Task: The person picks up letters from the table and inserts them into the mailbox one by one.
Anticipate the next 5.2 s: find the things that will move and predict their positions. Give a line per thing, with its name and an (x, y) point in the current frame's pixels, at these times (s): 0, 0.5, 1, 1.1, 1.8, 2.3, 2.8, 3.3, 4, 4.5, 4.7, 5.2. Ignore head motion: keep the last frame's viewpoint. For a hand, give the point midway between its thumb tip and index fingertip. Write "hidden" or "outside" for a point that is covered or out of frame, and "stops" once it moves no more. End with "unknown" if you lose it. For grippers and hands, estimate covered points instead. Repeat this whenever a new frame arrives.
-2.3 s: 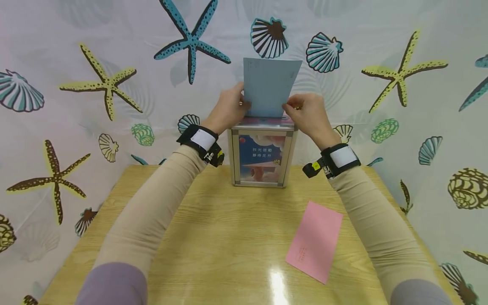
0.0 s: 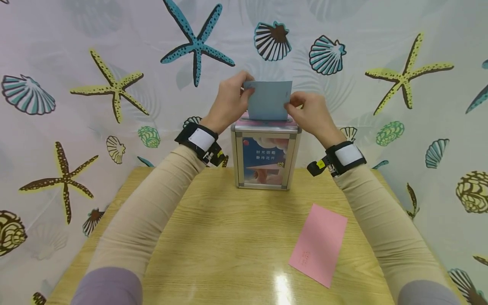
left hand: (255, 90) (263, 94) (262, 104) (261, 106) (273, 148) (265, 191) (285, 233) (300, 250) (301, 254) stops
right hand: (286, 108) (286, 105) (284, 106) (283, 108) (289, 139) (317, 186) (323, 228) (332, 239) (333, 223) (331, 217) (332, 217) (338, 223)

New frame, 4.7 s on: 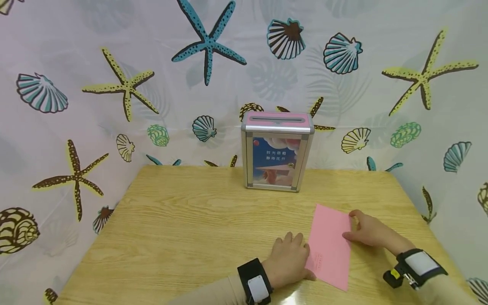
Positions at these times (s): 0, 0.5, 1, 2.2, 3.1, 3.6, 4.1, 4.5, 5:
pink envelope: (329, 245) (332, 246) (330, 245) (297, 150) (279, 86) (281, 97) (279, 99) (279, 99) (278, 106)
left hand: (310, 258) (311, 258) (310, 258) (275, 172) (263, 96) (264, 107) (263, 107) (263, 110) (262, 101)
right hand: (343, 221) (349, 227) (341, 237) (310, 157) (297, 89) (297, 98) (299, 90) (302, 81) (301, 86)

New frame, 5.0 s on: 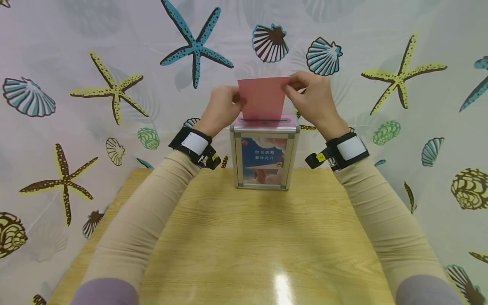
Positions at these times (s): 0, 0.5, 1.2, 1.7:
right hand: (284, 88) (285, 87) (286, 94) (283, 109)

